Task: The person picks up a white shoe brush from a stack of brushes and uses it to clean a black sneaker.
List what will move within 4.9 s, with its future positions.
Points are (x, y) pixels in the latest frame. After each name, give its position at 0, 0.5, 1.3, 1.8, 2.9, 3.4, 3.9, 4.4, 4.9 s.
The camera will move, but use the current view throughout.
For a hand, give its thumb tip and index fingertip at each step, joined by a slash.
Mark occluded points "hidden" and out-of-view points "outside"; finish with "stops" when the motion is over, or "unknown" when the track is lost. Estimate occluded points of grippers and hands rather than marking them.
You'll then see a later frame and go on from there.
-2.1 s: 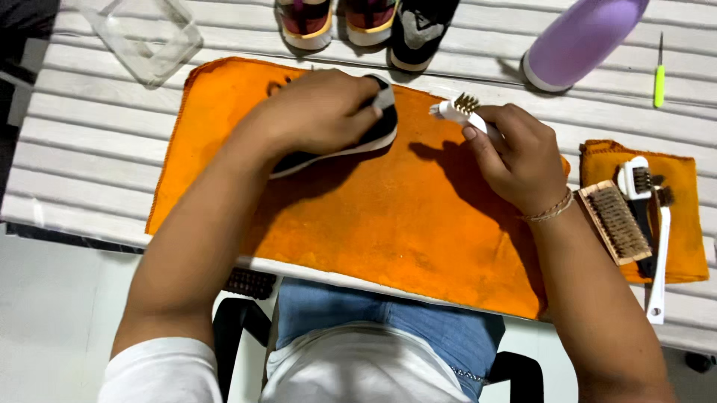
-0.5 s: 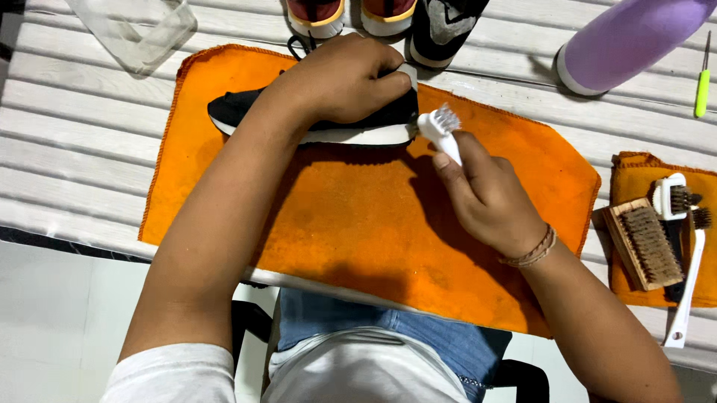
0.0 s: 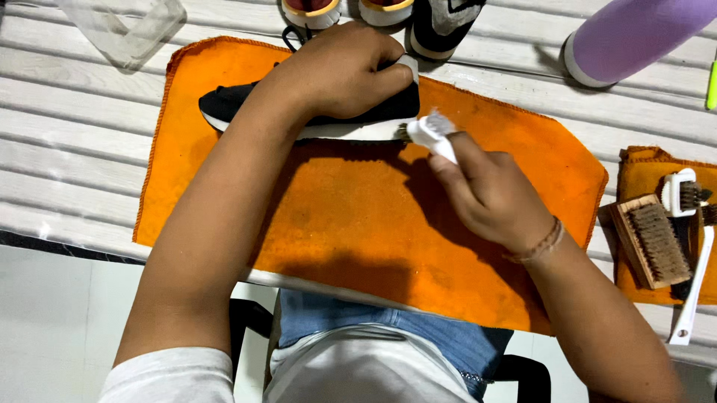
white double-sided shoe brush: (450, 159) (474, 143) (468, 147) (458, 154) (461, 155) (464, 154) (468, 152) (462, 159) (453, 162)
right hand: (437, 164)/(439, 158) (459, 141)/(474, 150) (454, 139)/(460, 162) (439, 149)/(458, 171) (440, 150)/(454, 167) (447, 145)/(468, 171) (450, 141)/(471, 169) (442, 142)/(453, 173) (434, 160)/(434, 169)

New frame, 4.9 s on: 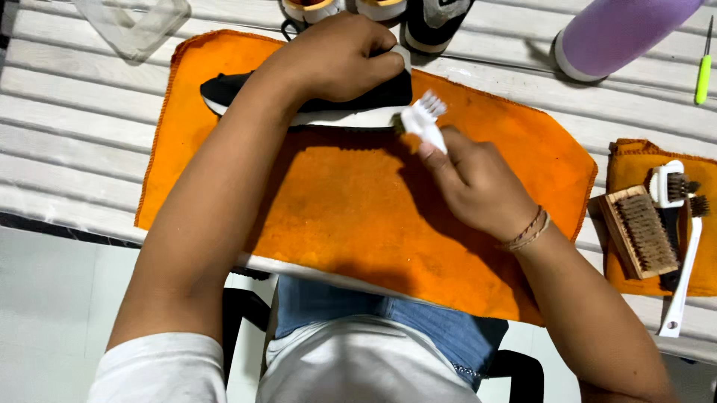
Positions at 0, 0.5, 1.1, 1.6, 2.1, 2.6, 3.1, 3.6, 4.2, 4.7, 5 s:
black sneaker with white sole: (314, 98) (379, 125) (375, 123) (383, 122) stops
white double-sided shoe brush: (443, 151) (487, 125) (465, 134) (453, 165) (445, 189) (469, 148) (494, 113) (490, 133) (510, 99) (484, 135) (518, 100)
left hand: (397, 60)/(359, 68) (426, 26)/(388, 50) (388, 142)/(392, 79) (393, 141)/(400, 79) (395, 141)/(403, 81) (397, 142)/(399, 84) (393, 142)/(400, 82) (395, 141)/(406, 78) (397, 142)/(404, 81) (398, 141)/(409, 76) (395, 138)/(420, 53)
right hand: (424, 148)/(425, 159) (474, 124)/(474, 120) (450, 141)/(452, 118) (439, 170)/(436, 153) (431, 194)/(429, 184) (452, 151)/(455, 154) (484, 113)/(492, 113) (476, 131)/(471, 109) (500, 98)/(512, 107) (465, 132)/(470, 141) (518, 100)/(507, 97)

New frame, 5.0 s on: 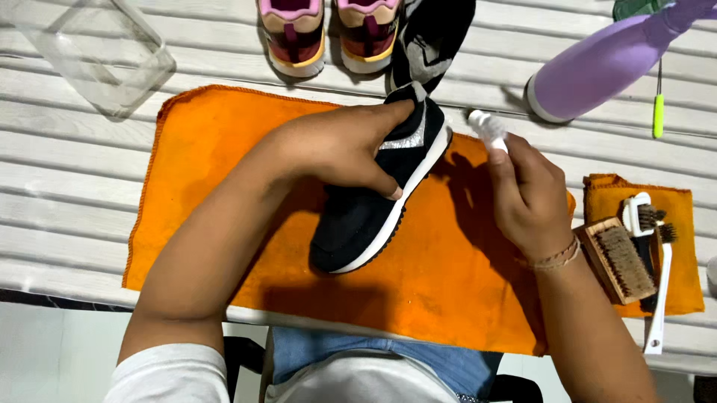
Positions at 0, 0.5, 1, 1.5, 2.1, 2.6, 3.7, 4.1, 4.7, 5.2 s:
white double-sided shoe brush: (502, 151) (457, 191) (491, 152) (468, 184) (481, 172) (489, 161) (500, 150) (493, 163) (498, 153) (473, 165)
right hand: (502, 152)/(491, 148) (439, 196)/(441, 173) (479, 154)/(485, 137) (454, 184)/(449, 165) (472, 173)/(468, 156) (481, 158)/(479, 144) (488, 151)/(487, 138) (467, 164)/(479, 162) (483, 155)/(489, 140) (455, 164)/(462, 167)

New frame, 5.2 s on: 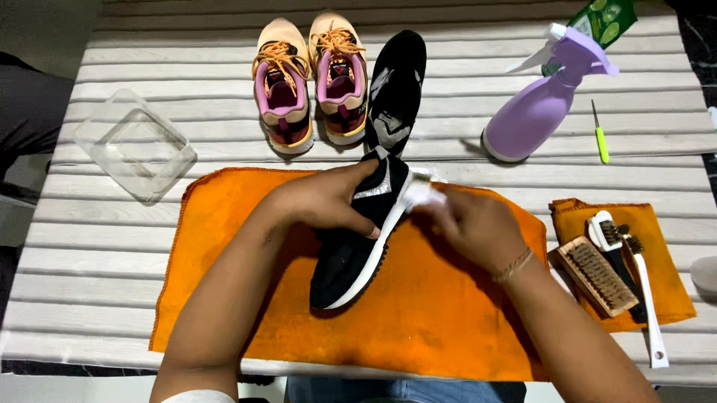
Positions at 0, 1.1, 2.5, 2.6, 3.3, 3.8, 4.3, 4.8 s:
white double-sided shoe brush: (444, 206) (448, 203) (454, 199) (444, 223) (451, 214) (442, 219) (461, 204) (434, 230)
right hand: (427, 207)/(436, 209) (430, 206)/(437, 191) (441, 201)/(443, 190) (419, 228)/(422, 211) (430, 219)/(438, 210) (421, 222)/(426, 215) (443, 203)/(445, 197) (411, 232)/(419, 224)

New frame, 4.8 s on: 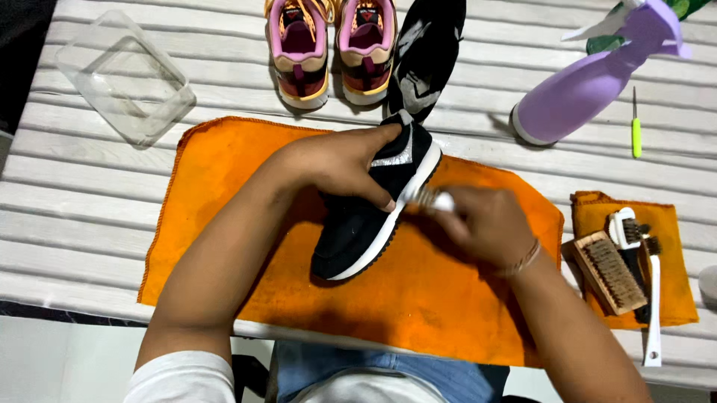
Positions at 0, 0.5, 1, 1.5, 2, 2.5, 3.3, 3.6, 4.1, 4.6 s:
white double-sided shoe brush: (451, 206) (480, 182) (448, 209) (480, 176) (453, 211) (483, 172) (443, 220) (445, 220) (446, 206) (446, 219)
right hand: (427, 206)/(435, 198) (460, 179)/(465, 172) (424, 209)/(426, 200) (462, 171)/(472, 163) (424, 212)/(426, 197) (472, 173)/(476, 163) (417, 221)/(422, 224) (414, 225)/(425, 223) (426, 208)/(441, 212) (422, 221)/(428, 226)

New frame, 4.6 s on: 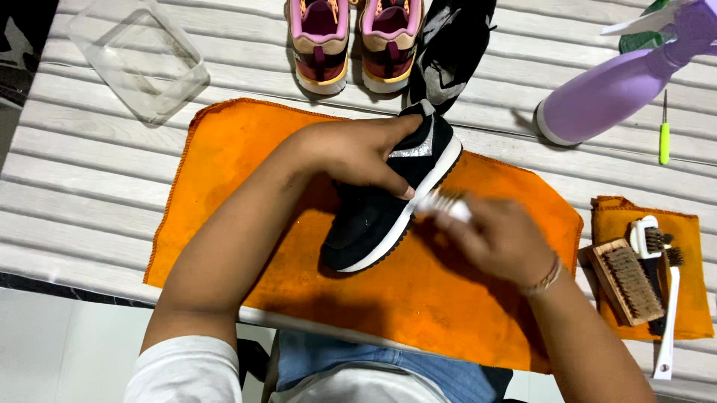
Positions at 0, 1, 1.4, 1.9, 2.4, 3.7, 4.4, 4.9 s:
white double-sided shoe brush: (466, 215) (472, 205) (511, 191) (473, 214) (472, 212) (469, 212) (467, 218) (479, 204)
left hand: (408, 198)/(423, 130) (409, 198)/(423, 135) (406, 196)/(418, 136) (406, 197)/(416, 142) (406, 196)/(415, 137) (408, 196)/(420, 130) (411, 199)/(414, 149) (410, 198)/(416, 145)
right hand: (441, 216)/(446, 221) (455, 205)/(457, 199) (498, 192)/(512, 194) (456, 217)/(456, 201) (457, 215)/(454, 201) (448, 215)/(453, 192) (448, 213)/(457, 197) (457, 199)/(470, 186)

